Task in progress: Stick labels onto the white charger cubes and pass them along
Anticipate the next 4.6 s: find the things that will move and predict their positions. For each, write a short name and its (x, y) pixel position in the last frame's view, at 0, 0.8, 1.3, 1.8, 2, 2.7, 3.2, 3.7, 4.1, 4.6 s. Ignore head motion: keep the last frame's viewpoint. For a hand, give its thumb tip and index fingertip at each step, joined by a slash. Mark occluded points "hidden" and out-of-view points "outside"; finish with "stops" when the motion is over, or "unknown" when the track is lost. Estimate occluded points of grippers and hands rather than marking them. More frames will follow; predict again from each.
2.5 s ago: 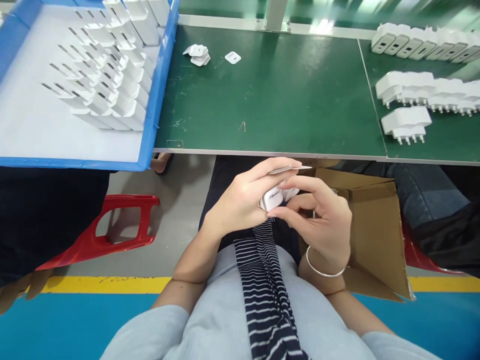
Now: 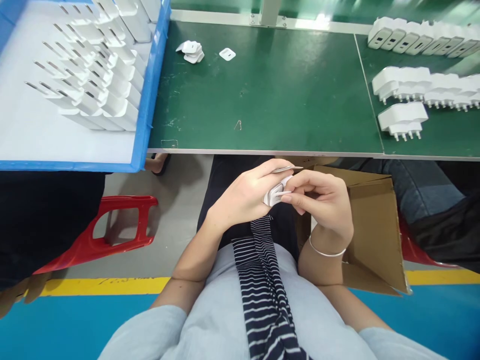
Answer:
pair of white chargers: (277, 191) (263, 166) (264, 166) (268, 166) (268, 167) (268, 165) (269, 167) (269, 168) stops
small stack of white labels: (283, 169) (253, 143) (253, 146) (254, 149) (255, 150) (255, 149) (257, 149) (258, 149) (260, 143) (265, 149)
white square label: (277, 194) (278, 178) (269, 181) (264, 179) (264, 179) (264, 178) (265, 178) (264, 178) (259, 175) (262, 177)
left hand: (285, 192)/(301, 181) (280, 170)/(278, 141) (274, 170)/(279, 139) (273, 171)/(279, 142) (272, 173)/(278, 140) (269, 171)/(277, 139) (270, 172)/(278, 141) (273, 171)/(279, 141) (282, 169)/(283, 143) (279, 173)/(286, 149)
right hand: (278, 196)/(286, 199) (285, 182)/(288, 191) (276, 186)/(279, 202) (272, 184)/(275, 201) (271, 184)/(274, 200) (269, 183)/(273, 200) (268, 182)/(275, 199) (265, 183)/(274, 202) (279, 179)/(286, 199) (268, 173)/(279, 190)

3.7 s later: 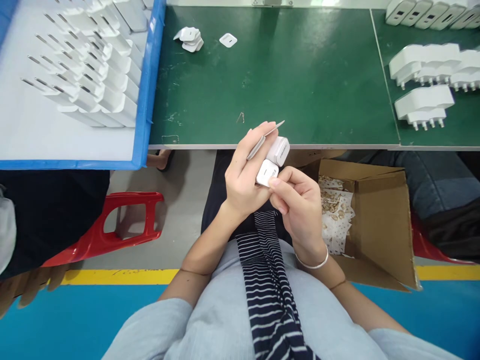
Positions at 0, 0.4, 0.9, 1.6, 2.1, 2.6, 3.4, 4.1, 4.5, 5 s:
pair of white chargers: (273, 162) (274, 163) (274, 165) hidden hidden (27, 135) stops
pair of white chargers: (424, 104) (424, 104) (424, 104) (424, 104) (424, 104) (424, 104) (314, 144) (254, 174) (261, 187) (263, 190)
small stack of white labels: (261, 143) (263, 136) (269, 143) outside (41, 102) (203, 139) (282, 126) (267, 148) (257, 159) (256, 162)
white square label: hidden hidden hidden hidden hidden hidden hidden (285, 148) (285, 155) (278, 184)
left hand: (278, 167)/(285, 134) (288, 164)/(289, 135) (284, 168)/(292, 142) outside/(17, 130) unknown
right hand: (269, 179)/(279, 198) (284, 174)/(292, 196) (272, 168)/(284, 186) (240, 184)/(253, 195) (245, 181)/(256, 193) (292, 148)/(294, 161) (299, 157)/(353, 113) (303, 172)/(295, 149) (292, 156)/(295, 159) (280, 185)/(284, 171)

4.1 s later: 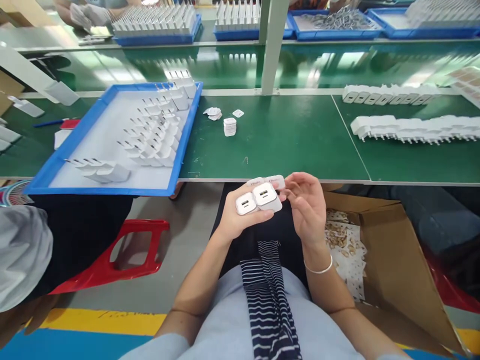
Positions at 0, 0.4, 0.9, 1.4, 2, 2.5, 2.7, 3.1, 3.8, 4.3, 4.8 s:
pair of white chargers: (257, 200) (262, 211) (264, 213) (264, 214) (256, 209) (255, 218) (261, 217) (262, 211) (271, 212) stops
small stack of white labels: (264, 182) (259, 189) (258, 191) (258, 194) (254, 189) (262, 196) (265, 191) (260, 191) (268, 192) stops
white square label: (276, 182) (279, 187) (274, 207) (272, 207) (265, 204) (256, 208) (268, 211) (270, 204) (277, 205) stops
white square label: hidden hidden hidden hidden hidden (266, 195) (272, 192) (301, 197) (263, 218) stops
left hand: (277, 217)/(275, 187) (278, 223)/(280, 197) (265, 212)/(273, 193) (261, 214)/(272, 194) (271, 224)/(273, 200) (254, 233)/(274, 218) (270, 234)/(282, 213) (277, 220)/(276, 199) (275, 215)/(279, 198) (274, 216)/(280, 199) (270, 212)/(277, 199)
right hand: (291, 199)/(285, 182) (283, 187)/(287, 190) (275, 208)/(277, 198) (273, 208)/(277, 199) (286, 198)/(280, 203) (266, 200)/(266, 205) (275, 194)/(274, 208) (301, 199)/(297, 213) (267, 216)/(275, 234) stops

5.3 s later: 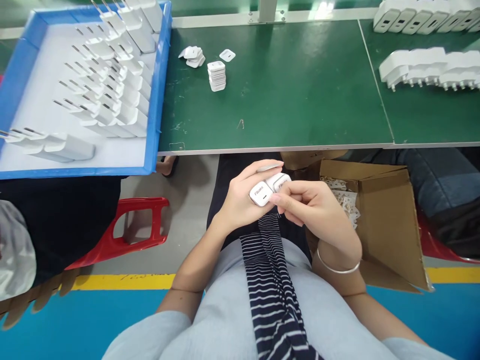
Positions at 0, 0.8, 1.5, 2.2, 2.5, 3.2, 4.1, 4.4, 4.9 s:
pair of white chargers: (270, 189) (268, 176) (266, 174) (268, 177) (269, 178) (276, 178) (278, 182) (254, 179) (152, 164)
small stack of white labels: (269, 167) (255, 154) (251, 155) (251, 152) (252, 154) (260, 156) (265, 166) (244, 163) outside
white square label: (281, 183) (279, 166) (278, 164) (280, 169) (282, 171) (294, 169) (294, 178) hidden hidden
white square label: (261, 193) (261, 185) (260, 185) (258, 187) (260, 188) (264, 188) (252, 190) (249, 190) hidden
left hand: (284, 196)/(285, 173) (273, 176)/(274, 152) (271, 177)/(272, 149) (278, 177)/(276, 153) (280, 179)/(278, 152) (283, 181)/(284, 156) (277, 187)/(282, 159) (260, 185)/(260, 156) (80, 183)/(41, 149)
right hand: (268, 199)/(288, 218) (266, 199)/(263, 185) (266, 194)/(259, 184) (264, 199)/(298, 152) (254, 193)/(272, 148) (267, 180)/(267, 162) (262, 183)/(267, 159) (264, 157)/(243, 157) (148, 165)/(132, 149)

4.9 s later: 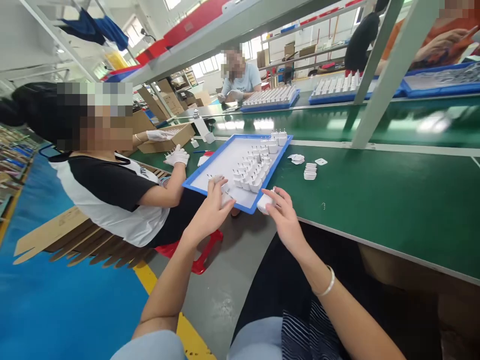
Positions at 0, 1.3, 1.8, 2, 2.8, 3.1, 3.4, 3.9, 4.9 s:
pair of white chargers: (266, 203) (247, 192) (244, 191) (242, 193) (243, 188) stops
small stack of white labels: (217, 179) hidden hidden hidden (257, 198) (290, 211) (312, 217) (331, 210) (342, 207)
left hand: (233, 199)/(230, 181) (235, 176)/(235, 170) (239, 196)/(240, 183) (239, 199)/(238, 185) (260, 215)/(266, 209) (298, 230)/(301, 231) (315, 229)/(321, 230) (339, 219)/(339, 222) (352, 223)/(350, 219)
right hand: (266, 202)/(261, 192) (240, 199)/(247, 185) (247, 197)/(246, 185) (245, 199)/(244, 188) (270, 206)/(272, 192) (294, 208)/(293, 210) (315, 213)/(311, 217) (334, 209)/(322, 207) outside

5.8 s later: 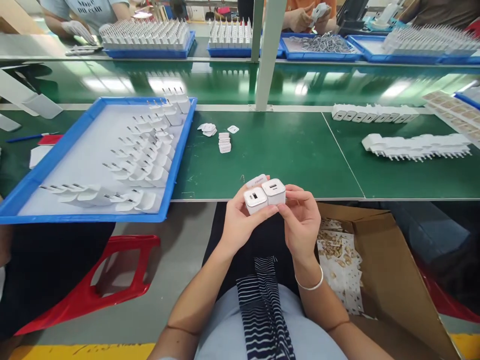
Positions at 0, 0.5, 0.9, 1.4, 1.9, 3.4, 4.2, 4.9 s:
pair of white chargers: (265, 196) (262, 195) (260, 205) (256, 218) (253, 220) (256, 223) stops
small stack of white labels: (256, 181) (252, 178) (258, 186) (262, 199) (262, 202) (249, 204) stops
white square label: hidden hidden hidden hidden (267, 203) (265, 216) stops
left hand: (278, 206)/(268, 182) (265, 201)/(262, 185) (278, 225)/(272, 193) (266, 230)/(273, 212) (258, 224)/(269, 212) (265, 224)/(269, 203) (267, 221)/(270, 202) (270, 225)/(271, 204)
right hand: (277, 204)/(284, 196) (275, 208)/(284, 192) (272, 215)/(278, 202) (279, 209)/(278, 213) (272, 210)/(270, 212) (271, 217)/(275, 227) (270, 214)/(277, 229) (262, 216)/(281, 225)

